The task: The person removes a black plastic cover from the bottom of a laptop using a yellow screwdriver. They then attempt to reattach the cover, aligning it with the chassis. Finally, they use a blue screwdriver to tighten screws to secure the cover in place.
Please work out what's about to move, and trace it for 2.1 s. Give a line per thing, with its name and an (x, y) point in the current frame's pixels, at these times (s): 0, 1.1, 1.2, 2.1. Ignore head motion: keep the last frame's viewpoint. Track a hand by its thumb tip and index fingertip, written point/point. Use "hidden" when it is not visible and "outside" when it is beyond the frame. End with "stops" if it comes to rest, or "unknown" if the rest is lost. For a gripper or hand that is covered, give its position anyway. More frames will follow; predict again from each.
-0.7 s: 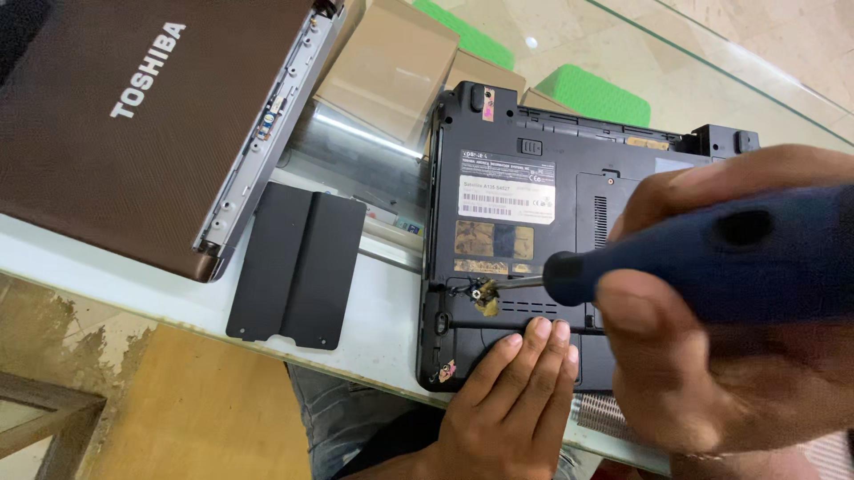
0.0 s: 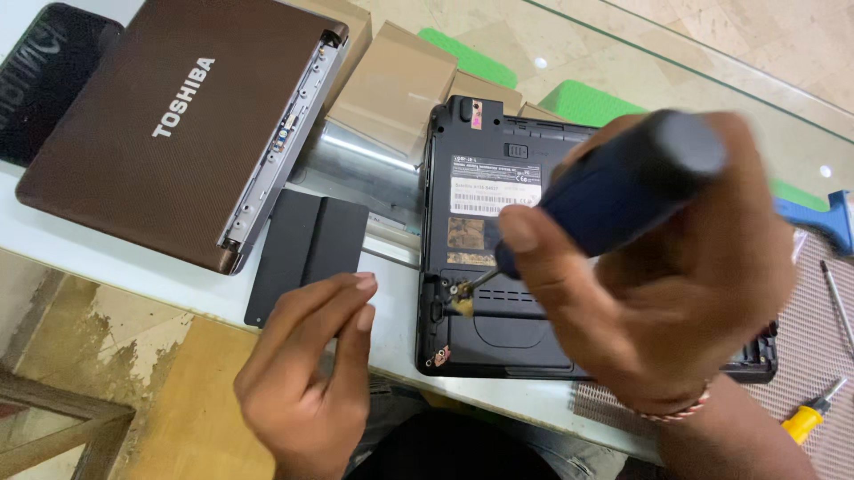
blue-handled screwdriver: (580, 211) (710, 316) (711, 315) (682, 266)
left hand: (366, 310)/(374, 295) (408, 337)/(422, 323) (409, 339)/(424, 324) (410, 319)/(411, 290)
right hand: (507, 215)/(599, 182) outside outside/(839, 253) (829, 234)/outside

